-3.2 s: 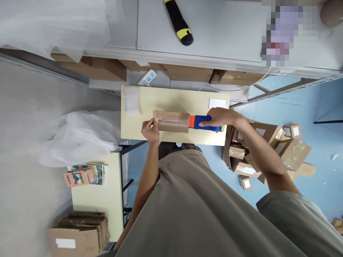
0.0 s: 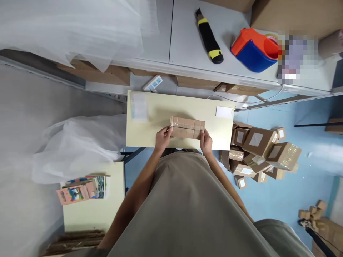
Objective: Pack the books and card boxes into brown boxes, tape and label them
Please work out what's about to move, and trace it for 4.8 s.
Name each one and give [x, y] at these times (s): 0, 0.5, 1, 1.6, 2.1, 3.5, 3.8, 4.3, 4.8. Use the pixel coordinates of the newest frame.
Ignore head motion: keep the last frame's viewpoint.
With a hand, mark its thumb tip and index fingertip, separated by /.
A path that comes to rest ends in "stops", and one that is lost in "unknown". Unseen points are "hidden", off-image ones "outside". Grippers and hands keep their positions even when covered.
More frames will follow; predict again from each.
small brown cardboard box: [187, 128] [177, 114] [176, 121] [177, 116] [179, 120] [185, 122] [185, 122] [185, 122] [181, 119]
book wrapped in white foam: [139, 106] [139, 106] [139, 106] [139, 106] [139, 106] [135, 107] [132, 115] [164, 122] [175, 111]
left hand: [173, 127]/[173, 127] [160, 131]/[162, 127] [160, 133]/[164, 130] [158, 120]/[156, 111] [160, 125]/[160, 118] [129, 113]/[132, 114] [113, 114]/[133, 117] [156, 127]/[164, 122] [172, 120]/[169, 114]
right hand: [203, 130]/[201, 126] [195, 131]/[194, 123] [191, 136]/[190, 132] [195, 123]/[193, 121] [198, 124]/[196, 122] [135, 112]/[140, 115] [135, 119]/[137, 120] [170, 130]/[167, 123] [190, 124]/[189, 118]

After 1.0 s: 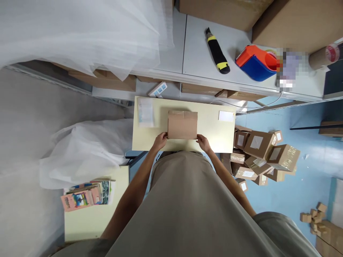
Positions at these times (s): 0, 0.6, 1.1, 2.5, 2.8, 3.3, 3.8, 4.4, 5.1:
small brown cardboard box: [182, 125] [184, 119] [185, 123] [190, 125] [190, 125] [190, 125] [187, 123] [183, 124] [186, 124]
book wrapped in white foam: [146, 112] [146, 112] [146, 112] [143, 112] [145, 119] [177, 125] [186, 115] [192, 121] [190, 123]
left hand: [166, 136]/[169, 133] [165, 124]/[164, 115] [167, 129]/[166, 121] [137, 118]/[139, 119] [129, 118]/[145, 121] [171, 130]/[175, 125] [184, 123]/[179, 118] [187, 125]/[189, 120] [184, 126]/[188, 121]
right hand: [197, 138]/[195, 135] [200, 127]/[198, 124] [204, 127]/[201, 125] [143, 117]/[148, 119] [150, 123]/[149, 123] [183, 132]/[178, 126] [196, 127]/[195, 122] [195, 130]/[199, 120] [202, 131]/[206, 121]

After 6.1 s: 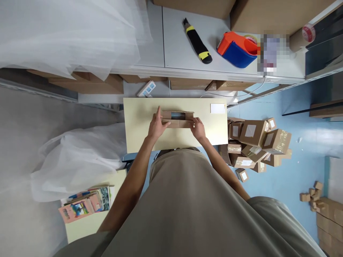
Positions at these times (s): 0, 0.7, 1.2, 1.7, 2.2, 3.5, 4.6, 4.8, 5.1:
small brown cardboard box: [178, 120] [183, 122] [185, 123] [187, 120] [187, 120] [187, 120] [185, 121] stops
orange and blue tape dispenser: [238, 50] [238, 50] [238, 50] [239, 49] [219, 82] [174, 131] [179, 120] [179, 122] [181, 123]
left hand: [170, 122]/[161, 107] [171, 123]/[171, 118] [174, 119]/[176, 116] [228, 65]/[234, 59] [209, 103]/[208, 102] [163, 121]/[163, 125] [172, 120]/[172, 123] [173, 121]/[173, 122] [173, 127]/[171, 117]
right hand: [190, 123]/[188, 118] [197, 124]/[194, 120] [202, 122]/[200, 117] [234, 57]/[241, 43] [219, 91]/[220, 87] [169, 131]/[183, 136] [170, 120]/[189, 123] [170, 119]/[189, 124] [173, 121]/[191, 125]

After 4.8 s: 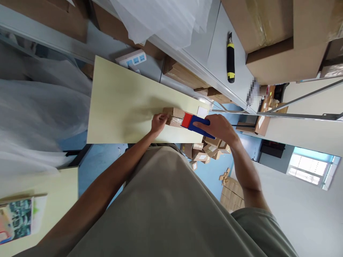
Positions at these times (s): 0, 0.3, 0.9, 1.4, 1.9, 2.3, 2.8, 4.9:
orange and blue tape dispenser: [198, 125] [198, 126] [203, 127] [193, 123] [187, 122] [199, 125] [192, 124] [181, 135]
left hand: [168, 116]/[166, 117] [167, 122]/[165, 110] [171, 123]/[175, 113] [169, 124]/[171, 113] [171, 112]/[168, 114] [172, 112]/[168, 115] [171, 112]/[168, 114] [169, 141]/[169, 133]
right hand: [193, 121]/[205, 129] [194, 123]/[206, 130] [201, 125]/[210, 131] [196, 124]/[201, 122] [196, 123]/[197, 121] [208, 126]/[208, 127] [200, 125]/[201, 123] [185, 147]/[185, 141]

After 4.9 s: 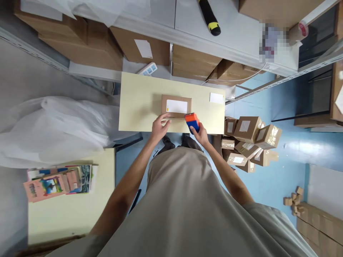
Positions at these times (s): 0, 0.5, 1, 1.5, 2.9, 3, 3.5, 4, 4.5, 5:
small brown cardboard box: [176, 106] [176, 106] [176, 106] [176, 106] [179, 106] [180, 105] [177, 107] [183, 105] [183, 108] [184, 108]
orange and blue tape dispenser: [193, 123] [199, 130] [208, 134] [209, 122] [208, 121] [206, 123] [199, 127] [205, 109] [191, 120] [197, 127]
left hand: [169, 120]/[169, 113] [189, 129]/[189, 130] [198, 132]/[198, 133] [182, 122]/[182, 123] [187, 108]/[185, 112] [186, 110]/[184, 113] [180, 116]/[174, 117] [182, 118]/[176, 115] [183, 104]/[172, 99] [192, 109]/[179, 97]
right hand: [189, 128]/[194, 125] [199, 137]/[200, 128] [209, 139]/[210, 130] [209, 127]/[211, 119] [206, 126]/[208, 121] [204, 128]/[206, 123] [201, 131]/[200, 125] [204, 114]/[204, 110] [194, 122]/[190, 120] [200, 130]/[198, 127]

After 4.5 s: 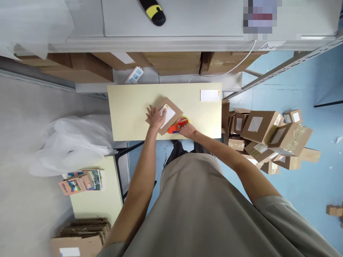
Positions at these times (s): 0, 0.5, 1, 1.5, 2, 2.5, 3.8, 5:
small brown cardboard box: [165, 116] [163, 117] [162, 118] [160, 118] [163, 119] [163, 121] [157, 123] [154, 132]
orange and blue tape dispenser: [178, 126] [185, 134] [191, 119] [181, 128] [185, 121] [190, 115] [190, 115] outside
left hand: [167, 111]/[156, 105] [178, 114]/[161, 103] [178, 121]/[167, 106] [175, 130]/[174, 114] [174, 133]/[177, 117] [174, 135]/[178, 119] [170, 135]/[177, 122] [195, 64]/[210, 14]
right hand: [181, 129]/[178, 126] [188, 137]/[188, 133] [192, 124]/[193, 118] [184, 133]/[181, 128] unknown

